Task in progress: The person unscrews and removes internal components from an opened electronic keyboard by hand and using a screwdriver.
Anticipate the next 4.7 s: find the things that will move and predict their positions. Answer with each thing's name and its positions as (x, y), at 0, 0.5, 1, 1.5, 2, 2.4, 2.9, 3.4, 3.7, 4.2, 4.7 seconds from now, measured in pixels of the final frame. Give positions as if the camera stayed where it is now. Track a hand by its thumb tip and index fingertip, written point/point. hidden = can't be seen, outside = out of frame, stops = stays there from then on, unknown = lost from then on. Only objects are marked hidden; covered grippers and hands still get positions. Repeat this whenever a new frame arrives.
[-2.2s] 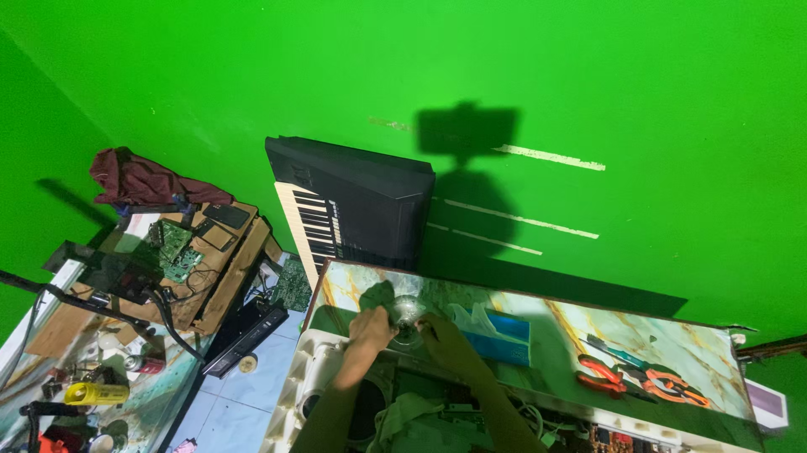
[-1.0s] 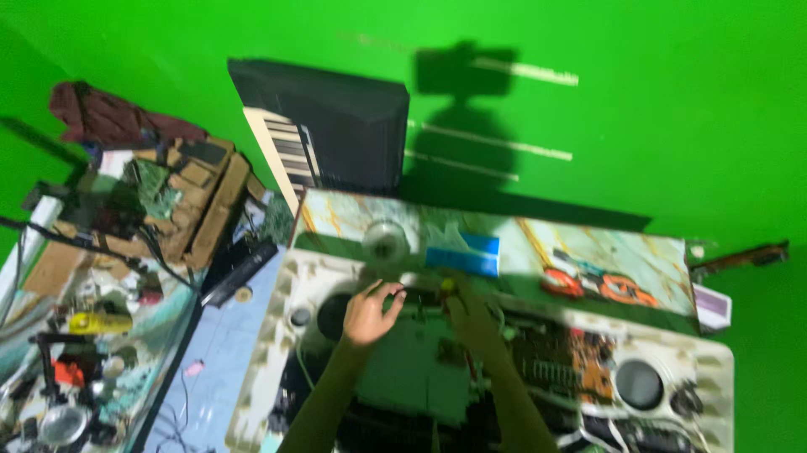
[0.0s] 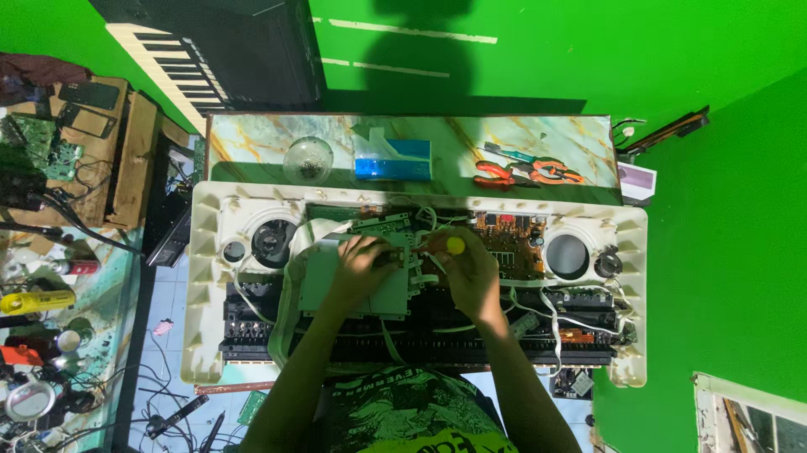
red screwdriver with yellow cap: (448, 245) (432, 238) (428, 234) (429, 233) (417, 224) (416, 231) (414, 234) (414, 217) (400, 230) (406, 219) (414, 212)
left hand: (396, 268)/(392, 246) (395, 269)/(387, 244) (396, 266)/(387, 240) (396, 268)/(388, 243) (402, 242)/(410, 228) (403, 247)/(405, 235) (395, 248)/(398, 234) (403, 240)/(404, 224) (393, 252)/(397, 227) (399, 253)/(399, 233) (398, 243)/(403, 223)
right hand: (442, 253)/(445, 229) (425, 247)/(424, 227) (421, 242)/(422, 219) (421, 242)/(421, 220) (410, 234)/(413, 211) (405, 224)/(423, 215) (402, 229)/(416, 207) (411, 216)/(411, 199) (398, 236)/(396, 197) (403, 220)/(409, 188) (409, 217)/(413, 183)

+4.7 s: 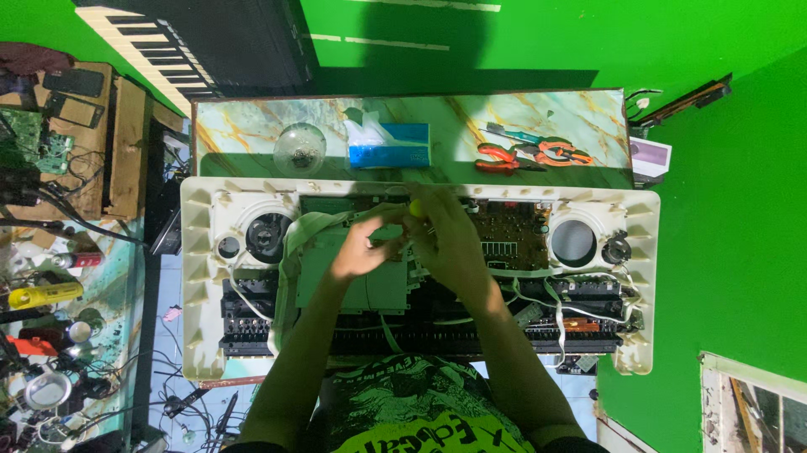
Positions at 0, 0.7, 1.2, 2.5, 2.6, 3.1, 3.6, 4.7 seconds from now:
red screwdriver with yellow cap: (415, 211) (416, 209) (409, 218) (410, 218) (411, 217) (421, 231) (364, 182) (323, 177)
left hand: (399, 241)/(404, 220) (405, 234)/(411, 212) (396, 238)/(403, 222) (376, 229)/(384, 228) (375, 231)/(383, 224) (373, 227)/(374, 218) (299, 184)/(292, 180) (278, 168)/(278, 161)
right hand: (410, 221)/(412, 185) (418, 214)/(414, 193) (410, 224)/(406, 202) (406, 232)/(411, 198) (408, 232)/(412, 196) (414, 238)/(423, 213) (361, 191)/(364, 173) (320, 180)/(326, 175)

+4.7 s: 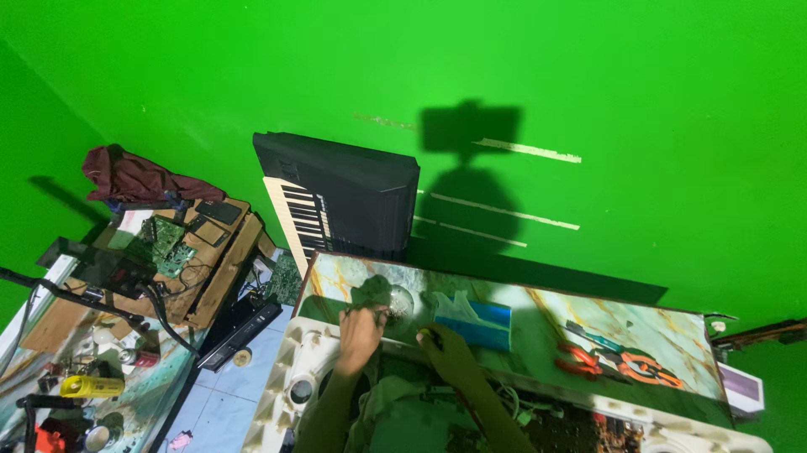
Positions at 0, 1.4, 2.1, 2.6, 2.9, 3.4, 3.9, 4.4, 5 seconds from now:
red screwdriver with yellow cap: (422, 335) (531, 423) (517, 410) (485, 409) (477, 403) (490, 389) (484, 392) (474, 384) (471, 380)
left hand: (384, 317)/(385, 311) (466, 444)/(458, 404) (467, 439)/(460, 407) (441, 408)/(449, 391) (455, 414)/(466, 395) (469, 411)/(476, 391) (456, 409)/(465, 391) (448, 407)/(453, 385) (451, 403)/(453, 384)
right hand: (421, 338)/(424, 332) (526, 427)/(531, 406) (513, 417)/(517, 392) (481, 416)/(482, 395) (484, 422)/(484, 399) (500, 404)/(501, 379) (493, 408)/(497, 380) (482, 397)/(484, 368) (478, 394)/(485, 369)

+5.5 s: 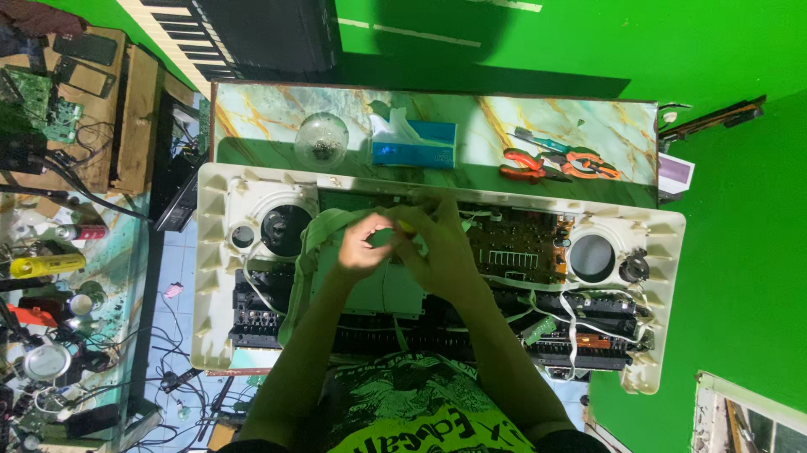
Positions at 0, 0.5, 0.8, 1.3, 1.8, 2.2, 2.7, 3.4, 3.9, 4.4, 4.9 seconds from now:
red screwdriver with yellow cap: (405, 226) (409, 221) (408, 213) (396, 225) (406, 240) (425, 243) (418, 246) (380, 261) (360, 238) (361, 260) (364, 270)
left hand: (393, 240)/(394, 226) (391, 240)/(391, 219) (387, 242)/(392, 224) (393, 251)/(390, 238) (388, 252)/(394, 236) (395, 253)/(393, 245) (393, 254)/(391, 243) (354, 231)/(351, 225) (296, 232)/(293, 226) (280, 230)/(279, 222) (282, 191)/(282, 186)
right hand: (403, 238)/(398, 209) (401, 229)/(401, 198) (407, 226)/(406, 199) (394, 242)/(395, 212) (389, 252)/(398, 227) (407, 252)/(412, 234) (402, 263)/(408, 243) (387, 281)/(366, 276) (345, 289)/(333, 277) (337, 292)/(325, 280) (310, 231)/(306, 214)

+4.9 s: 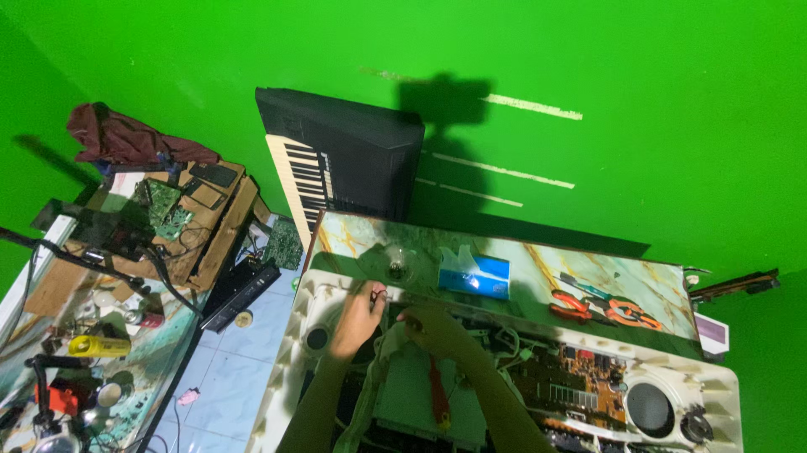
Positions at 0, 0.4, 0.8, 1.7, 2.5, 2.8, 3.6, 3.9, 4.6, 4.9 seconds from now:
red screwdriver with yellow cap: (438, 393) (438, 393) (438, 393) (438, 393) (441, 360) (444, 365) (530, 410) (532, 417) (545, 450) (545, 450)
left hand: (383, 294)/(382, 290) (385, 271)/(389, 264) (386, 268)/(388, 263) (394, 274)/(394, 268) (429, 399)/(428, 383) (438, 398)/(439, 390) (484, 391)/(477, 359) (484, 383)/(474, 360) (485, 380)/(474, 361) (490, 390)/(481, 369)
right hand: (405, 331)/(401, 316) (414, 282)/(416, 268) (409, 285)/(412, 273) (414, 294)/(416, 279) (448, 410)/(443, 377) (442, 394)/(446, 385) (514, 424)/(526, 409) (510, 418)/(529, 403) (505, 371)/(506, 365) (502, 372)/(505, 372)

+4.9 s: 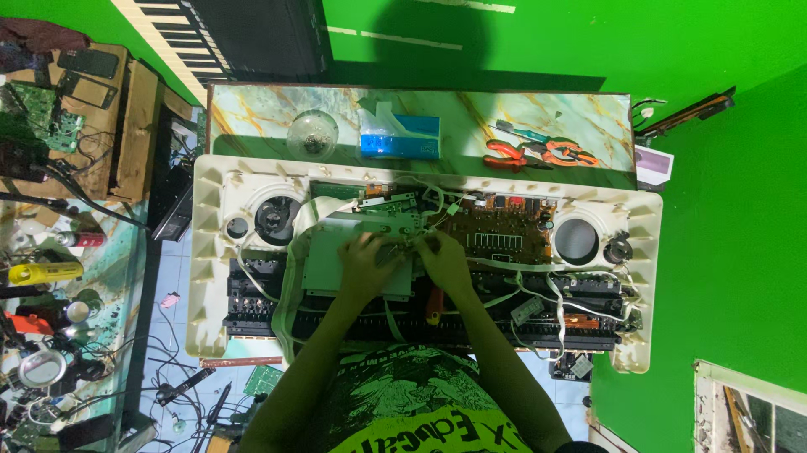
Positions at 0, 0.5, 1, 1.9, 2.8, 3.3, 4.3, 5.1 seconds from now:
small brown circuit board: (402, 244) (425, 252) hidden hidden hidden hidden hidden hidden
wide white ribbon cable: (309, 214) (309, 214) (309, 214) (309, 214) (309, 214) (309, 214) (293, 225) (275, 224)
left hand: (404, 260)/(394, 241) (397, 282)/(394, 263) (350, 268)/(320, 243) (351, 269)/(339, 261) (354, 283)/(337, 269) (355, 294)/(330, 270) (302, 244)/(284, 227) (274, 231)/(279, 219)
right hand: (416, 241)/(424, 241) (423, 262)/(433, 256) (406, 273)/(415, 249) (402, 274)/(421, 241) (398, 273)/(412, 243) (398, 261)/(408, 234) (363, 281)/(359, 254) (315, 310)/(289, 268)

